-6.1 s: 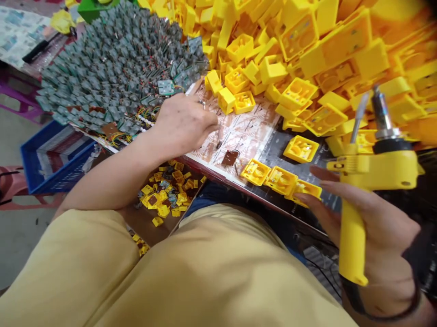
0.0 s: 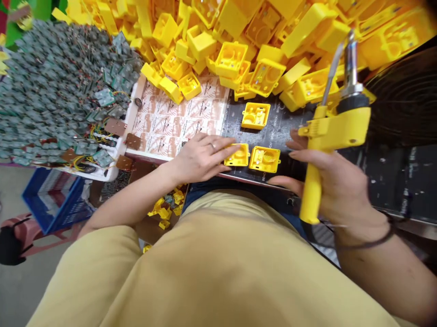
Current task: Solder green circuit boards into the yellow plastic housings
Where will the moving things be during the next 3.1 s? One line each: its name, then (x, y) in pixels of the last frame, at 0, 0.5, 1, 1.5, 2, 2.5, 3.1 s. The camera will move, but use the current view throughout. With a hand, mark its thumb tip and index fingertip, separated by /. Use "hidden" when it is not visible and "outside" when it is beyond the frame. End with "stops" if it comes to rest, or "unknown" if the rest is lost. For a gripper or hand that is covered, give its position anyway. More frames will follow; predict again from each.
yellow soldering gun: (331, 133) (330, 127) (306, 133) (300, 132) (265, 121) (275, 128) (278, 128)
yellow plastic housing: hidden hidden (237, 140) (237, 138) (236, 143) (236, 152) (243, 152)
yellow plastic housing: (236, 154) (259, 118) stops
yellow plastic housing: (264, 160) (270, 153) (260, 154) (255, 154) (248, 154) (253, 162) (259, 162)
yellow plastic housing: (189, 86) (189, 86) (189, 86) (189, 86) (194, 100) (203, 135) (218, 142)
yellow plastic housing: (171, 90) (171, 90) (171, 90) (171, 90) hidden hidden (186, 138)
left hand: (225, 171)/(233, 147) (246, 136)/(260, 117) (230, 147)/(233, 127) (239, 154)/(238, 139) (198, 115)/(196, 96) (215, 150)/(196, 132) (183, 135)/(189, 116)
right hand: (274, 180)/(287, 158) (265, 167)/(285, 144) (255, 167)/(268, 145) (251, 168)/(267, 143) (237, 152)/(239, 139) (240, 166)/(244, 148) (244, 164)/(249, 146)

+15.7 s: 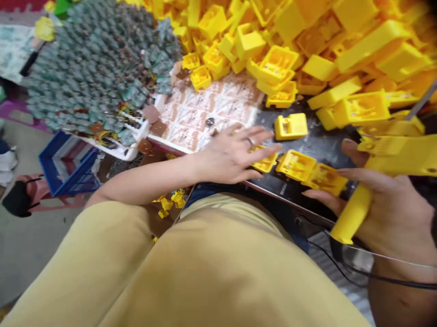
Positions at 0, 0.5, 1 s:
yellow soldering gun: (396, 156) (372, 152) (345, 147)
yellow plastic housing: (266, 160) (240, 139) (240, 139)
left hand: (260, 171)/(274, 147) (180, 111)/(180, 110) (156, 84)/(181, 110)

